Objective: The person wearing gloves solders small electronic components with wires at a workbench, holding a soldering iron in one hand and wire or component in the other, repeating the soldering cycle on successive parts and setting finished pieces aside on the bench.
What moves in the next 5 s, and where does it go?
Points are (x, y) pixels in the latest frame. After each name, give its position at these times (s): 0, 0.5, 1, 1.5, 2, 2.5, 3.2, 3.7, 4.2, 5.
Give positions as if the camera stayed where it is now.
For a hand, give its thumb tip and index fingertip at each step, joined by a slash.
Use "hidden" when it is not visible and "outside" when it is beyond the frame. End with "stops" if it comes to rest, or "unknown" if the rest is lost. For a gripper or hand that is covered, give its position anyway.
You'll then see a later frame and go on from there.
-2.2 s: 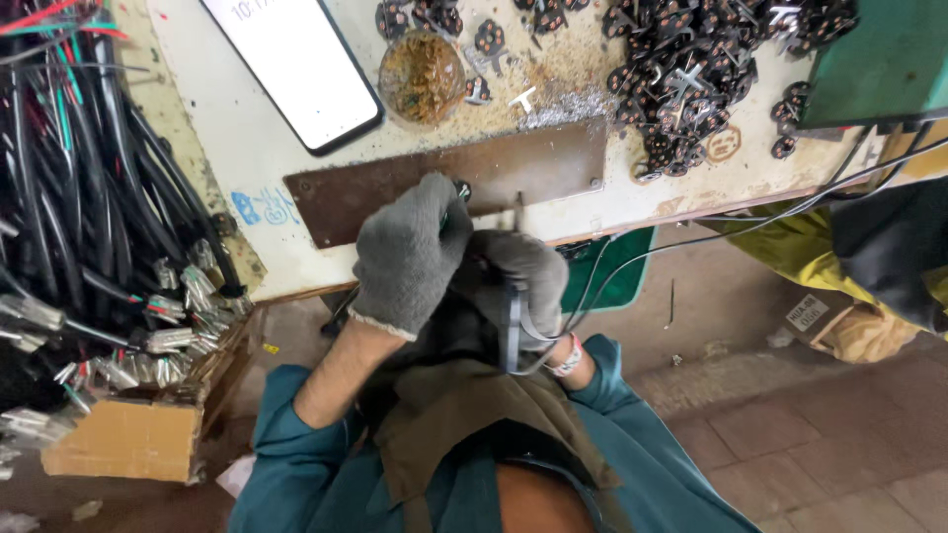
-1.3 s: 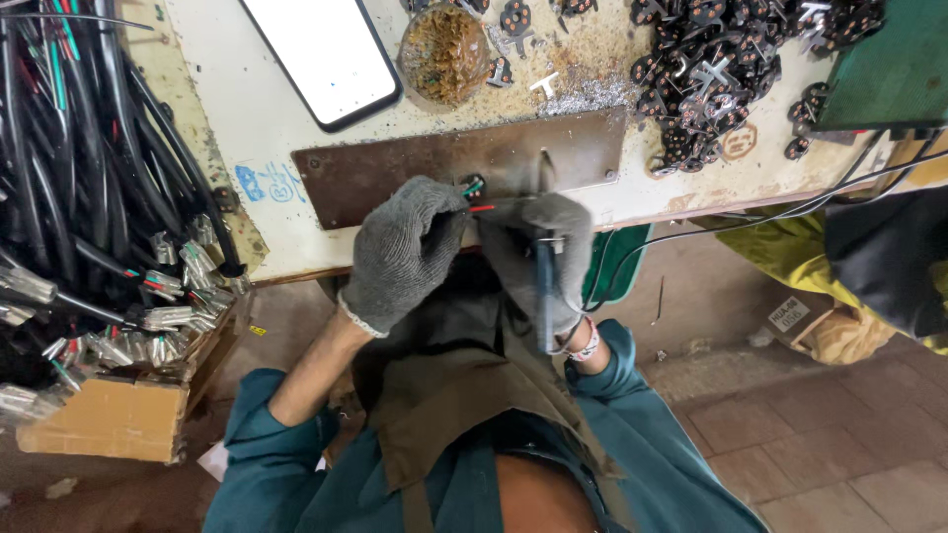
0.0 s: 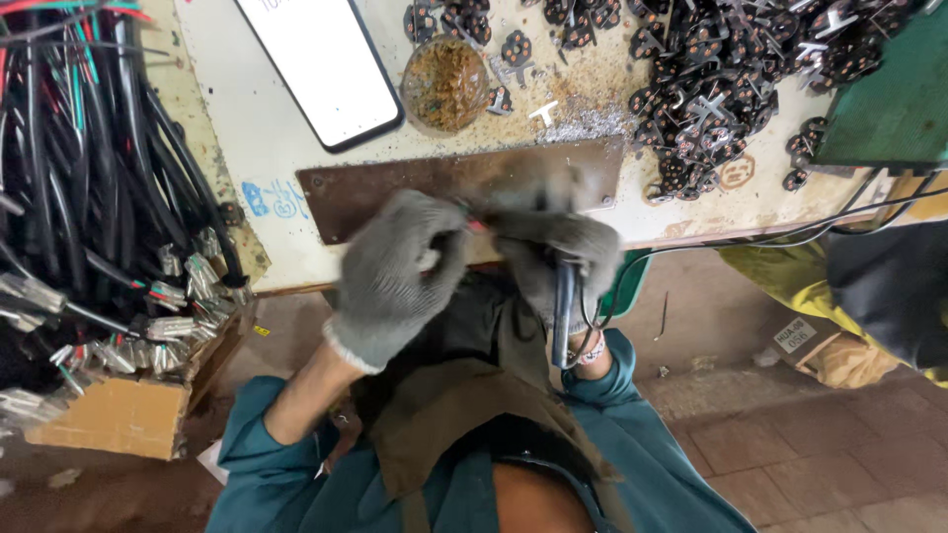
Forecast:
soldering iron with blue handle: (563, 289) (572, 268) (531, 272) (521, 268) (532, 264) (550, 309) (552, 308) (546, 306) (564, 296) (636, 226)
black cable with round connector: (470, 221) (411, 106) (473, 222) (472, 215) stops
left hand: (456, 231)/(451, 218) (435, 114)/(424, 90) (459, 241)/(457, 228) (459, 230)/(456, 212) (465, 224)/(462, 206) (468, 231)/(462, 210) (473, 225)/(464, 216) (477, 232)/(469, 215) (476, 231)/(467, 216) (468, 227)/(461, 217)
right hand: (504, 228)/(506, 217) (522, 219)/(560, 214) (477, 235)/(514, 222) (473, 244)/(511, 221) (479, 237)/(512, 208) (513, 272)/(512, 259) (511, 270)/(524, 276) (513, 264)/(515, 260) (524, 265)/(528, 247) (599, 160)/(611, 138)

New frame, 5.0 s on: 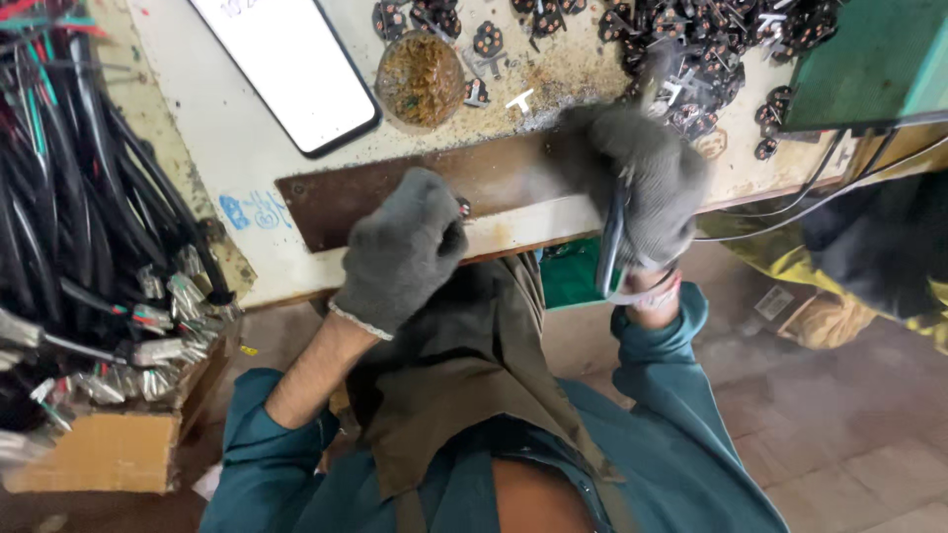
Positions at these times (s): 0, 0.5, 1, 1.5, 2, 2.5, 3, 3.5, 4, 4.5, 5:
soldering iron with blue handle: (619, 207) (504, 281) (509, 250) (574, 232) (567, 238) (608, 261) (557, 276) (557, 278) (548, 279) (565, 275) (560, 262)
black cable with round connector: (461, 209) (437, 204) hidden hidden hidden hidden hidden hidden hidden hidden hidden
black three-wire cable: hidden hidden hidden hidden (125, 129) (477, 291) (452, 255) (456, 253) (454, 254) (466, 264) (471, 266)
left hand: (454, 224)/(446, 214) (431, 213)/(423, 212) (448, 247)/(440, 219) (388, 238)/(406, 198) (111, 224)/(94, 211) (393, 338)/(402, 319) (443, 272)/(444, 264) (444, 267)/(439, 254) (443, 268)/(439, 252) (460, 282)/(459, 271) (469, 273)/(457, 260)
right hand: (577, 145)/(588, 122) (492, 232)/(483, 210) (463, 215)/(490, 196) (530, 180)/(573, 171) (526, 195)/(561, 188) (535, 233)/(537, 215) (506, 252)/(502, 234) (478, 260)/(498, 241) (464, 267)/(465, 247) (487, 258)/(492, 244) (479, 268)/(515, 235)

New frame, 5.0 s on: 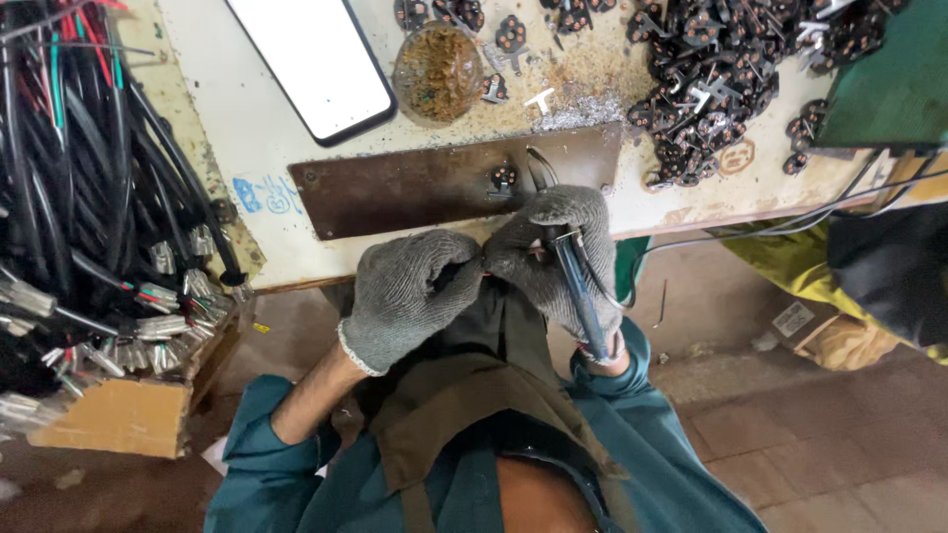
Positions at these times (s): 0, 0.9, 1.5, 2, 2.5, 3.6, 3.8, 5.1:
soldering iron with blue handle: (570, 266) (543, 249) (565, 268) (561, 283) (553, 285) (544, 288) (542, 284) (558, 247)
black three-wire cable: (480, 264) (437, 96) (465, 197) (470, 198) (341, 289) (329, 286) stops
small round black connector: (504, 178) (505, 180) (479, 186) (479, 186) (479, 186) hidden hidden (470, 203)
left hand: (477, 270)/(467, 256) (433, 105)/(420, 108) (460, 208)/(453, 193) (466, 214)/(460, 194) (478, 216)/(472, 188) (478, 214)/(474, 186) (475, 213)/(473, 184) (466, 222)/(455, 208)
right hand: (488, 266)/(526, 236) (490, 202)/(537, 198) (500, 233)/(525, 216) (520, 250)/(524, 240) (517, 242)/(518, 235) (508, 237)/(516, 244) (498, 253)/(511, 239) (513, 189)/(528, 184)

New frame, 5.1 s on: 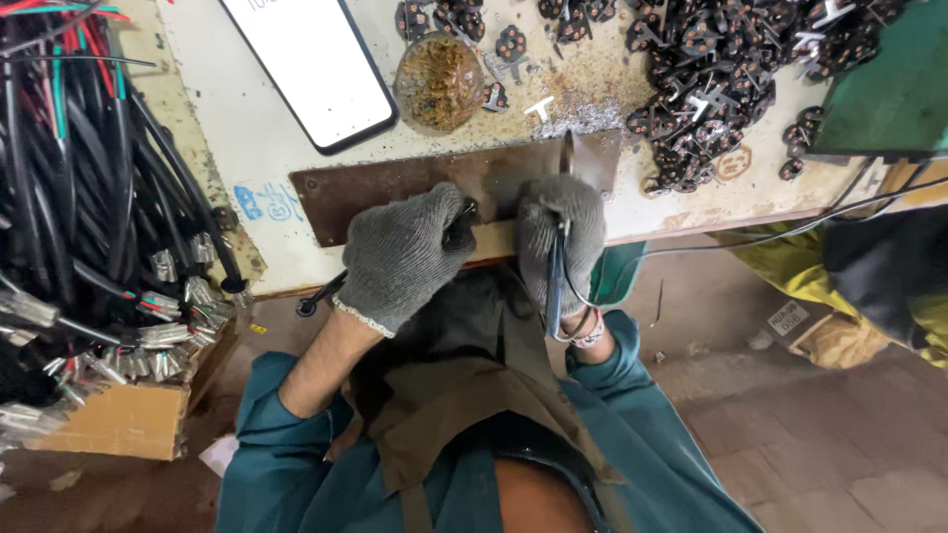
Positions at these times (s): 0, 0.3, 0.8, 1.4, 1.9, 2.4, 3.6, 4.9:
soldering iron with blue handle: (557, 252) (536, 246) (549, 292) (548, 276) (563, 275) (582, 263) (527, 263) (542, 300)
black three-wire cable: (326, 290) (328, 290) (334, 297) (451, 215) (461, 229) (342, 98) (484, 233) (330, 299)
small round black connector: (470, 207) (468, 204) (467, 191) (455, 187) (458, 189) (328, 57) (477, 205) (477, 212)
left hand: (465, 227)/(455, 212) (468, 225)/(456, 207) (465, 211)/(449, 211) (459, 250)/(456, 237) (466, 267)/(463, 254) (391, 143)/(384, 140) (474, 239)/(470, 224) (466, 217)/(461, 209)
right hand: (512, 194)/(527, 188) (505, 216)/(517, 191) (489, 243)/(498, 236) (478, 250)/(485, 234) (484, 263)/(506, 239) (533, 206)/(528, 199) (474, 249)/(509, 211) (499, 275)/(502, 254)

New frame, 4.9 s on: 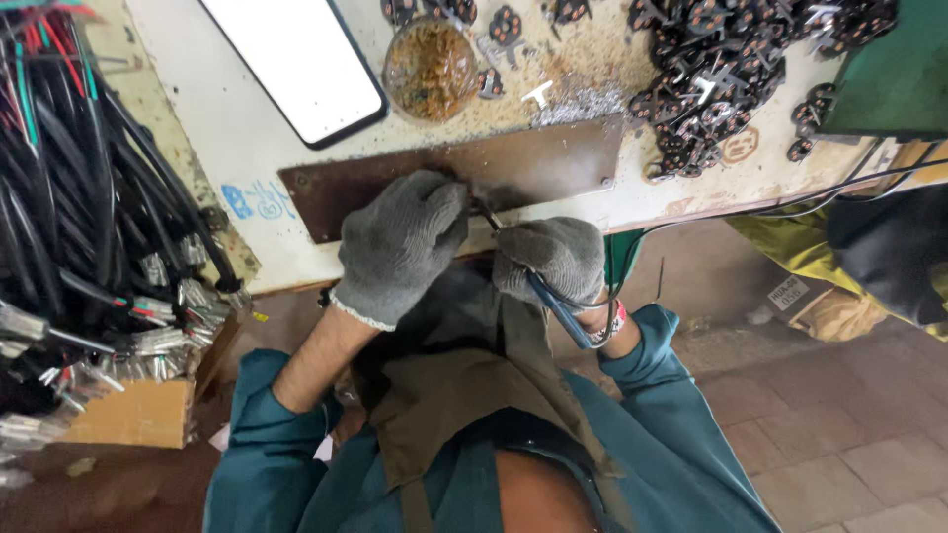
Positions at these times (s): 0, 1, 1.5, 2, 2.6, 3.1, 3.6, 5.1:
soldering iron with blue handle: (542, 289) (543, 281) (540, 276) (644, 238) (601, 248) (553, 244) (577, 260) (540, 296)
small round black connector: (474, 201) (473, 193) (473, 189) (471, 190) (460, 188) (462, 190) (475, 193) hidden
small round black connector: hidden hidden hidden hidden (527, 167) (517, 168) (507, 169) (507, 169)
left hand: (463, 207)/(457, 199) (465, 218)/(462, 199) (463, 214)/(460, 193) (462, 213)/(464, 196) (452, 207)/(452, 194) (452, 214)/(456, 193) (469, 230)/(463, 196) (404, 216)/(432, 220)
right hand: (498, 264)/(500, 243) (514, 246)/(515, 249) (497, 243)/(505, 231) (617, 149)/(649, 148) (541, 190)/(591, 180) (520, 194)/(535, 181) (530, 185)/(536, 185) (479, 264)/(490, 233)

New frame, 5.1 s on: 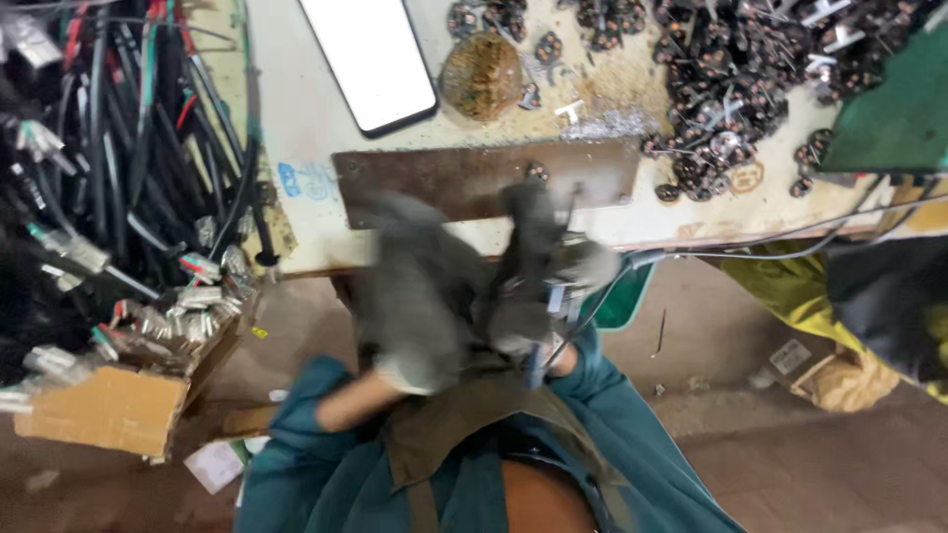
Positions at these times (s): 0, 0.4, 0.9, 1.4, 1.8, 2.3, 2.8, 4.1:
soldering iron with blue handle: (555, 303) (563, 287) (565, 274) (564, 288) (566, 296) (576, 282) (585, 282) (576, 296)
black three-wire cable: hidden (483, 247) (486, 246) (468, 243) (476, 244) (492, 251) (474, 200) (490, 202)
left hand: (446, 199)/(467, 210) (463, 263)/(461, 258) (472, 261)/(471, 246) (461, 249)/(456, 227) (463, 249)/(471, 242) (473, 259)/(474, 250) (474, 217)/(457, 205) (483, 221)/(481, 196)
right hand: (500, 268)/(512, 240) (522, 244)/(519, 241) (485, 255)/(512, 225) (494, 261)/(510, 243) (487, 271)/(522, 238) (498, 262)/(516, 245) (535, 222)/(564, 241) (542, 267)/(552, 249)

